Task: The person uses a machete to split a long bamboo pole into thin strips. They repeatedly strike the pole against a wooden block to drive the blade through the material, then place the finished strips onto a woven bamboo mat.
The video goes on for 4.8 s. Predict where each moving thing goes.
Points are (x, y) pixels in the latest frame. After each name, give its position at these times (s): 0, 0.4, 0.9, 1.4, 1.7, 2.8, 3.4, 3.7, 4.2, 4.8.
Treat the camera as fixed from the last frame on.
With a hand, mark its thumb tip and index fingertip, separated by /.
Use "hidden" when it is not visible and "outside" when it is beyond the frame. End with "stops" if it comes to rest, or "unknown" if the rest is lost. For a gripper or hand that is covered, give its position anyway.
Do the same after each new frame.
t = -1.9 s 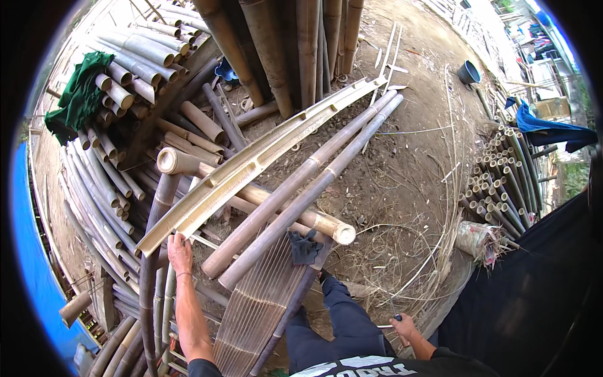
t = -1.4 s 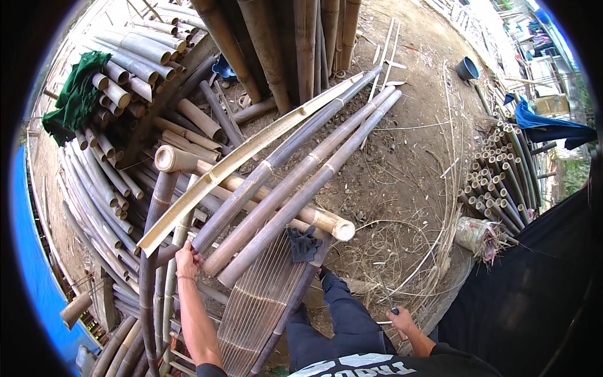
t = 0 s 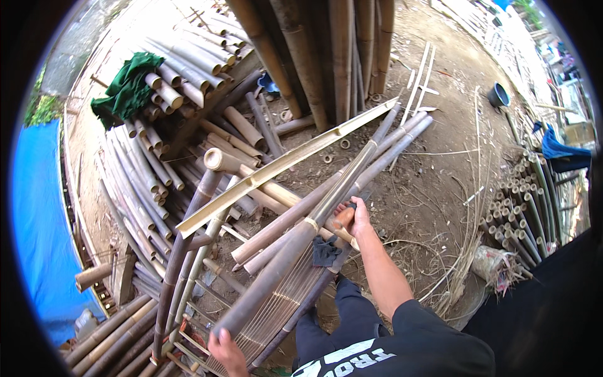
machete with a wooden handle: (351, 205) (381, 238) (422, 286) (388, 283) (391, 288) (404, 312) (398, 326) (396, 332) (392, 339) hidden
long half-split bamboo pole: (325, 207) (284, 189) (290, 184) stops
long half-split bamboo pole: (283, 163) (283, 163) (261, 181) (315, 211) (369, 250) (385, 288) (393, 295) (415, 306) (366, 317) (394, 306)
left hand: (221, 331)/(224, 323) (196, 252)/(193, 257) (190, 231)/(185, 224) (235, 298)/(231, 285) outside outside outside outside outside outside
right hand: (353, 196)/(346, 202) (371, 254)/(372, 252) (415, 303)/(415, 302) (382, 291)/(384, 295) (367, 268)/(350, 266) (397, 310)/(391, 306) (386, 323)/(383, 328) (392, 334)/(391, 339) (387, 341)/(384, 345) (391, 344)/(390, 348)

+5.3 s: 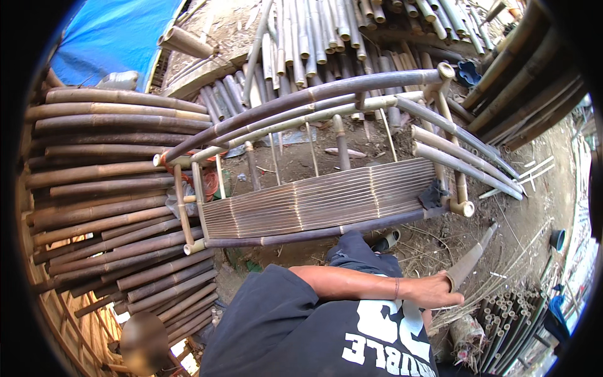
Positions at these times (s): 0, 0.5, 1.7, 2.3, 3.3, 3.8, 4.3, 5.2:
machete with a wooden handle: hidden (403, 315) hidden hidden hidden hidden (475, 255) (461, 312)
long half-split bamboo pole: (473, 254) (500, 239) (485, 233) (479, 232) (493, 240) (498, 254) (483, 263) (519, 287)
left hand: (463, 300)/(461, 286) (473, 235)/(477, 242) (500, 243)/(493, 238) (471, 253)/(473, 261) (492, 247)/(486, 251) (457, 261)/(462, 261) (411, 305)/(415, 281) unknown
right hand: (427, 300)/(423, 304) (412, 304)/(408, 306) (427, 296)/(423, 301) (412, 312)/(411, 318) (431, 304)/(429, 309) (465, 288)/(454, 282) (487, 252)/(481, 247) (440, 297)/(441, 298)

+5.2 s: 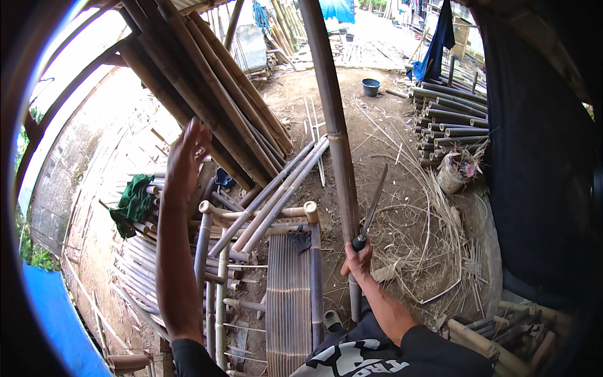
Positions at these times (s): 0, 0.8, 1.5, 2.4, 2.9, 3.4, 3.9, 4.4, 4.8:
machete with a wooden handle: (369, 215) (443, 302) (440, 352) (433, 361) outside outside outside (493, 356) outside
long half-split bamboo pole: (341, 156) (298, 260) (348, 341) (291, 320) (313, 264) (310, 274) (319, 295) (469, 376) outside
left hand: (192, 124)/(201, 122) (342, 272)/(328, 269) outside/(234, 369) unknown
right hand: (348, 243)/(355, 239) (437, 324)/(440, 316) (432, 363)/(433, 364) (425, 363)/(427, 365) outside outside outside outside outside

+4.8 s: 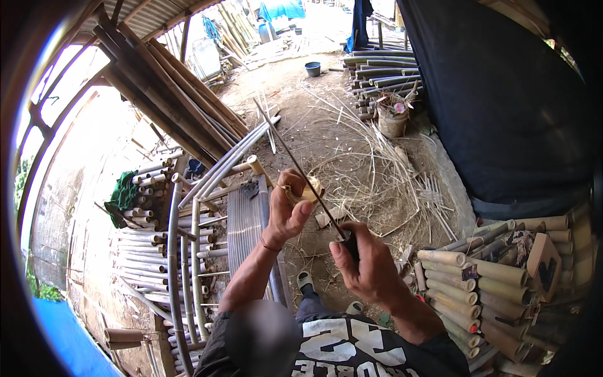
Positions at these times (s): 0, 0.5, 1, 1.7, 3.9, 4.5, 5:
machete with a wooden handle: (311, 188) (302, 193) (300, 191) (310, 146) (291, 128) (304, 124) (326, 185)
long half-split bamboo pole: (309, 191) (316, 193) (317, 192) (312, 163) hidden hidden (300, 120)
narrow bamboo strip: hidden hidden hidden hidden (289, 88) (304, 104) (334, 128)
left hand: (312, 205)/(300, 190) (319, 220)/(308, 192) (320, 218)/(309, 193) (240, 116)/(209, 58) unknown
right hand: (334, 246)/(344, 230) (329, 251)/(339, 235) (328, 249)/(340, 234) (332, 190)/(344, 187) (286, 147)/(302, 145) (298, 143)/(310, 152) (322, 194)/(328, 195)

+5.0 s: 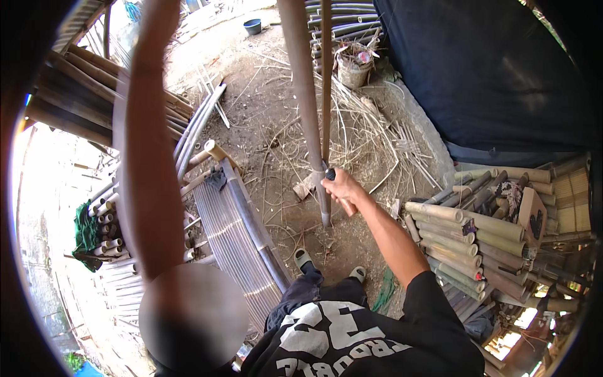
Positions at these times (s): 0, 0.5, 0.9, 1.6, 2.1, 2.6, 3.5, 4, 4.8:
machete with a wooden handle: (327, 172) (337, 161) (332, 149) (331, 161) (330, 156) (328, 172) (328, 201) (324, 190) (261, 91)
long half-split bamboo pole: (307, 104) (323, 113) (314, 104) (309, 103) (307, 122) (305, 128) (289, 129) (301, 125) (229, 135)
narrow bamboo strip: (326, 99) (345, 102) (331, 90) (329, 99) (318, 113) (319, 125) (298, 124) (311, 123) (246, 120)
left hand: outside (338, 103)/(337, 97) (328, 85)/(324, 83) (326, 82)/(318, 77) (321, 112)/(318, 112) (317, 110)/(316, 108) (302, 103)/(309, 100) (311, 100)/(313, 98) (285, 157)/(279, 144)
right hand: (325, 183)/(331, 183) (337, 175)/(343, 169) (331, 158)/(339, 151) (330, 165)/(338, 166) (332, 161)/(336, 160) (334, 177)/(338, 176) (327, 207)/(330, 208) (344, 189)/(344, 187) (275, 126)/(263, 123)

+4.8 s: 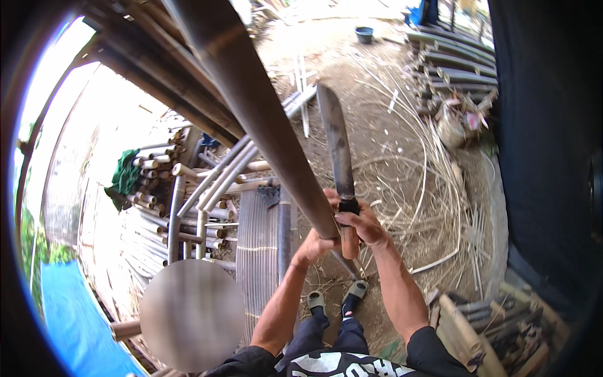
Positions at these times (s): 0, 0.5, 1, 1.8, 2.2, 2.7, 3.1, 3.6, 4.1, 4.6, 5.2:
machete with a wooden handle: (339, 156) (290, 196) (417, 197) (347, 211) (312, 240) (403, 299) (425, 334) outside outside outside outside
long half-split bamboo pole: (292, 170) (176, 194) (143, 205) hidden hidden hidden (177, 370) (177, 370) (177, 370) (177, 370) hidden
narrow bamboo strip: (313, 172) (236, 158) (422, 139) (338, 184) (233, 239) (137, 351) (311, 263) outside outside outside outside
left hand: (339, 244)/(340, 221) (153, 205)/(169, 203) (89, 227)/(99, 217) (141, 156)/(169, 142) unknown
right hand: (339, 217)/(328, 199) (285, 246)/(291, 239) (365, 238)/(366, 235) (324, 223)/(332, 214) (297, 264)/(311, 255) (383, 339)/(389, 332) (400, 362)/(406, 353) outside outside outside outside

